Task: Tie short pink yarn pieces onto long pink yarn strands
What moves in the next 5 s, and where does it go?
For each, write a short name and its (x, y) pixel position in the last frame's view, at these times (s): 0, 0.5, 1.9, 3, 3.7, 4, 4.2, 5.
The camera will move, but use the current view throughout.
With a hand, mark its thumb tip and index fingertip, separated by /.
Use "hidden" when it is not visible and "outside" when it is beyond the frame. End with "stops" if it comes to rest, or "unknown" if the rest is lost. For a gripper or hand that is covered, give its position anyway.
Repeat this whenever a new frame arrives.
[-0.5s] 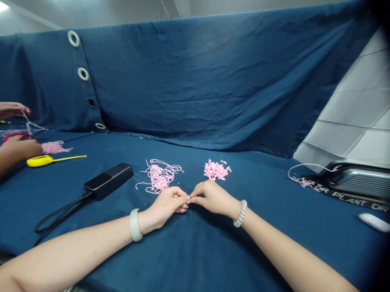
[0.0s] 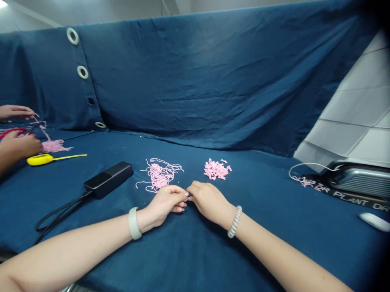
small knotted pink yarn piece: (188, 195) (187, 196) (188, 190) (187, 191) (187, 192) (190, 192) (185, 189) (219, 159)
left hand: (190, 194)/(187, 196) (189, 194)/(179, 192) (188, 190)/(184, 187) (184, 191)/(183, 185) (188, 189)/(186, 193) (192, 192)/(189, 194) (190, 189)/(185, 194) (186, 183)/(190, 195)
right hand: (190, 196)/(190, 197) (189, 195)/(181, 185) (190, 189)/(187, 193) (191, 190)/(190, 196) (190, 190)/(190, 199) (190, 189)/(191, 199) (191, 189)/(190, 189) (218, 163)/(218, 163)

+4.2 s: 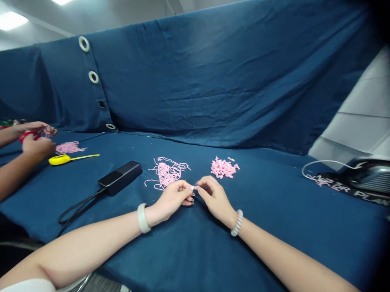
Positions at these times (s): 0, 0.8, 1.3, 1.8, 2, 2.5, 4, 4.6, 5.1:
small knotted pink yarn piece: (194, 187) (228, 158) hidden hidden hidden hidden hidden hidden hidden
long pink yarn strand: hidden hidden hidden hidden (168, 161) (187, 175) (201, 182) (210, 179) (214, 179)
left hand: (199, 188)/(194, 193) (195, 182)/(199, 194) (205, 203)/(206, 209) unknown
right hand: (200, 188)/(199, 188) (227, 162)/(227, 162) (225, 178)/(216, 166) (221, 181)/(214, 174) (219, 181)/(213, 174) (184, 190)/(184, 181) (214, 167)/(213, 160) (240, 140)/(242, 132) (248, 137)/(248, 130)

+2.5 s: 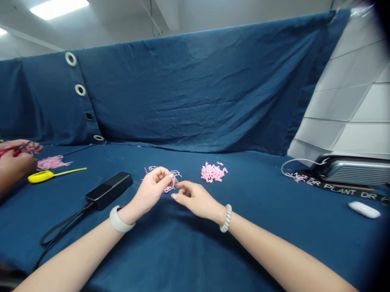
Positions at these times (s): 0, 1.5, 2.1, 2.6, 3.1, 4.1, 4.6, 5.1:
long pink yarn strand: (174, 182) (188, 187) (196, 183) (198, 182) (199, 185) (174, 202) (171, 208) (171, 214)
left hand: (174, 176)/(171, 180) (165, 172)/(173, 171) (177, 180)/(178, 173) (176, 178)/(177, 178) (180, 182)/(178, 186) (182, 186)/(183, 188) (182, 189)/(181, 191) (184, 191)/(182, 195)
right hand: (172, 196)/(172, 188) (200, 172)/(200, 165) (220, 146)/(221, 138) (225, 143)/(225, 136) (222, 146)/(222, 143) (179, 183)/(181, 185) (177, 188)/(177, 186) (178, 191)/(176, 184)

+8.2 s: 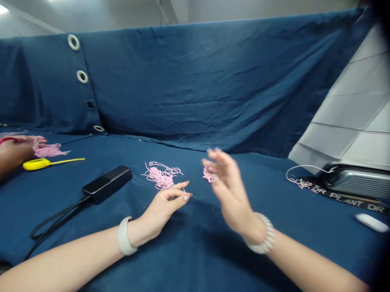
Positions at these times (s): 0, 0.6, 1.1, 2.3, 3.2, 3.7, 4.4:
long pink yarn strand: (185, 193) (182, 207) (193, 205) (187, 204) (183, 211) (183, 209) (181, 214)
left hand: (189, 199)/(191, 202) (187, 196)/(188, 203) (183, 189)/(184, 195) (182, 190)/(178, 176) (191, 199)/(191, 198) (191, 200)/(190, 206) (193, 200)/(190, 209)

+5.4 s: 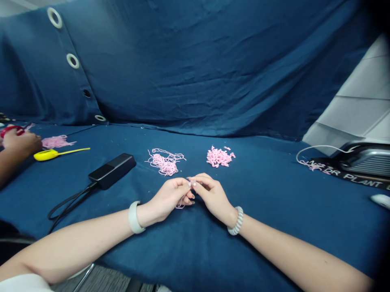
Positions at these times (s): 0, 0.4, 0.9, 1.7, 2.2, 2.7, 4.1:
long pink yarn strand: (184, 197) (200, 184) (194, 194) (192, 190) (193, 188) (191, 187) (189, 195)
left hand: (194, 183)/(191, 192) (199, 192)/(199, 196) (192, 194)/(192, 207) (185, 172)/(190, 174) (189, 177)/(191, 177) (195, 185)/(192, 184) (197, 188)/(194, 195)
right hand: (193, 182)/(188, 181) (205, 172)/(202, 177) (193, 187)/(192, 192) (194, 182)/(193, 189) (199, 178)/(196, 182) (195, 181)/(195, 186) (193, 185)/(188, 187)

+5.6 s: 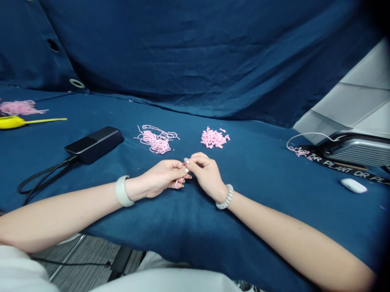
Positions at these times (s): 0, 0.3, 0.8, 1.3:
long pink yarn strand: (182, 176) (185, 174) (189, 166) (184, 169)
left hand: (192, 170)/(187, 175) (193, 174)/(187, 179) (191, 171)/(187, 178) (185, 168)/(181, 180)
right hand: (185, 160)/(185, 169) (186, 160)/(186, 169) (193, 153)/(199, 168) (184, 162)/(187, 174)

